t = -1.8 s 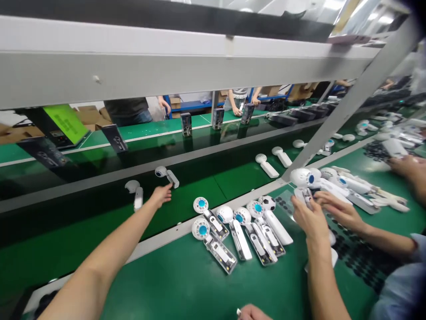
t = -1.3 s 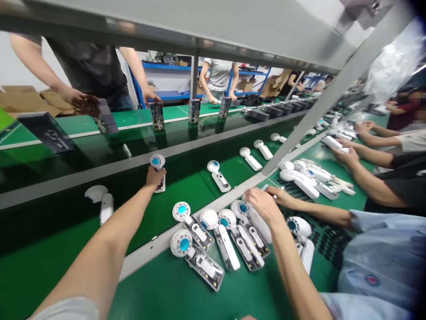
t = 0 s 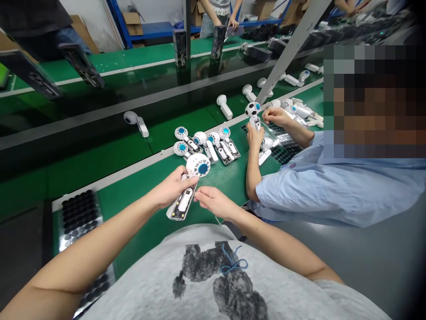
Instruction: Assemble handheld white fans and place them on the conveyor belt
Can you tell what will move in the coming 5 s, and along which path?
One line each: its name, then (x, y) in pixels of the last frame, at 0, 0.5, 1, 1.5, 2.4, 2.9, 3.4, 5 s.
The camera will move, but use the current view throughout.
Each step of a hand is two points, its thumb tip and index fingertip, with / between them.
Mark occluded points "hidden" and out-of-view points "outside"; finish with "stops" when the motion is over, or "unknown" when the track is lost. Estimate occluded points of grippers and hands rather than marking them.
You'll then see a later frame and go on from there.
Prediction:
white handheld fan with blue center: (188, 186) (182, 178) (183, 181) (153, 170) (176, 157) stops
white handheld fan with blue center: (137, 123) (137, 123) (137, 123) (137, 123) (168, 111) (153, 149) (161, 189) (159, 174)
white charging cable: (196, 194) (195, 187) (194, 187) (219, 177) (205, 184) (198, 187) (177, 197) (187, 186)
left hand: (200, 175)/(194, 174) (191, 170)/(190, 164) (192, 171)/(190, 169) (164, 160)/(161, 165) (172, 108)/(171, 110) (169, 150)/(166, 148) (168, 172)/(173, 181) (161, 166)/(162, 170)
right hand: (195, 191)/(197, 201) (196, 187)/(195, 195) (193, 187)/(197, 198) (217, 178)/(218, 187) (215, 128)/(213, 133) (199, 185)/(197, 193) (178, 198)/(180, 205) (187, 184)/(191, 192)

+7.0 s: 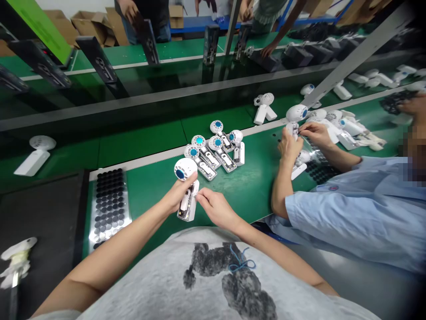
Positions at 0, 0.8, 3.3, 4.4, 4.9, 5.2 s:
white handheld fan with blue center: (187, 188) (190, 194) (211, 154) stops
white handheld fan with blue center: (36, 156) (36, 156) (165, 148) (193, 178) stops
white charging cable: (198, 194) (199, 198) (217, 181) (209, 193) stops
left hand: (195, 172)/(196, 182) (196, 173)/(197, 184) (175, 134)/(180, 135) (200, 171)/(199, 166) (204, 172)/(201, 169) (204, 172)/(201, 169)
right hand: (198, 195)/(197, 202) (198, 199)/(201, 209) (220, 176)/(217, 184) (201, 200)/(205, 193) (200, 198)/(203, 190) (200, 197)/(203, 190)

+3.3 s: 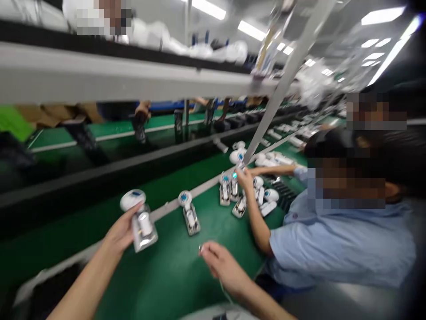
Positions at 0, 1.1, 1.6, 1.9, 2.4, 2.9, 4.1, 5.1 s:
white handheld fan with blue center: (140, 220) (178, 267) (182, 263) (183, 261) (180, 259) (179, 260) (182, 257) (176, 251)
white charging cable: (201, 250) (195, 271) (197, 268) (198, 268) (195, 267) (195, 267) (198, 265) (195, 263)
left hand: (151, 205)/(157, 205) (181, 245)/(179, 237) (186, 245)/(182, 240) (186, 245)/(182, 240) (183, 243)/(179, 239) (182, 244)/(179, 239) (185, 244)/(182, 238) (179, 237)/(178, 233)
right hand: (202, 243)/(202, 252) (188, 287)/(191, 272) (186, 283)/(188, 268) (186, 281)/(188, 268) (185, 283)/(186, 266) (186, 286)/(188, 269) (188, 279)/(189, 268) (189, 273)/(186, 264)

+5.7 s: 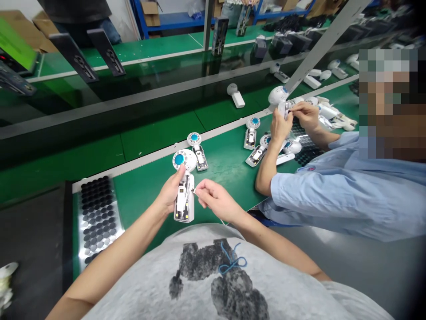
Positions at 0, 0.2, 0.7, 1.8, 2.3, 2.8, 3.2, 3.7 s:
white handheld fan with blue center: (184, 185) (184, 187) (184, 192) (209, 149) (205, 147) stops
white handheld fan with blue center: hidden hidden hidden outside outside (28, 139) (151, 171) (148, 197)
white charging cable: (195, 190) (195, 194) (195, 195) (215, 188) (200, 182) (185, 177) (180, 178) (180, 194)
left hand: (184, 166)/(189, 180) (191, 171)/(192, 180) (193, 175)/(192, 182) (206, 148)/(195, 141) (27, 154)/(14, 154) (61, 148)/(61, 148) (166, 165)/(176, 170) (167, 177)/(176, 181)
right hand: (196, 190)/(198, 195) (196, 195)/(198, 200) (194, 196)/(197, 203) (214, 186)/(216, 194) unknown

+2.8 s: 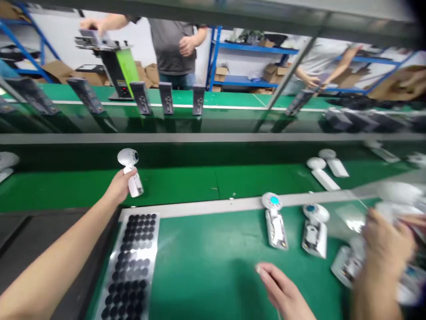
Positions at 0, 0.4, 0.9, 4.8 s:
white handheld fan with blue center: (132, 172) (271, 296) outside hidden
white charging cable: (258, 268) (271, 288) outside (264, 260)
left hand: (137, 171)/(136, 171) (240, 242)/(252, 255) (264, 288)/(262, 287) unknown
right hand: (258, 268)/(254, 271) (279, 293)/(272, 293) outside (279, 212)/(269, 210)

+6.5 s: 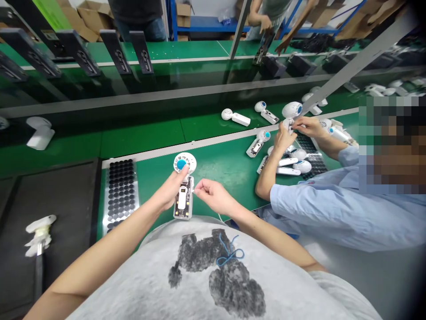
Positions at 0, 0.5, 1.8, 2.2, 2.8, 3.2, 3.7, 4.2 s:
white handheld fan with blue center: (184, 186) (183, 184) (206, 151) stops
white handheld fan with blue center: (41, 133) (41, 133) (70, 128) (109, 124) (177, 175) (181, 183) (182, 195) hidden
white charging cable: (194, 190) (192, 187) hidden (195, 171) (191, 178) (190, 191) (191, 201) (216, 189)
left hand: (192, 167)/(194, 174) (193, 166)/(195, 174) (77, 121)/(71, 122) (114, 120)/(113, 122) (185, 158)/(181, 167) (192, 167)/(185, 174) (188, 168)/(194, 185) unknown

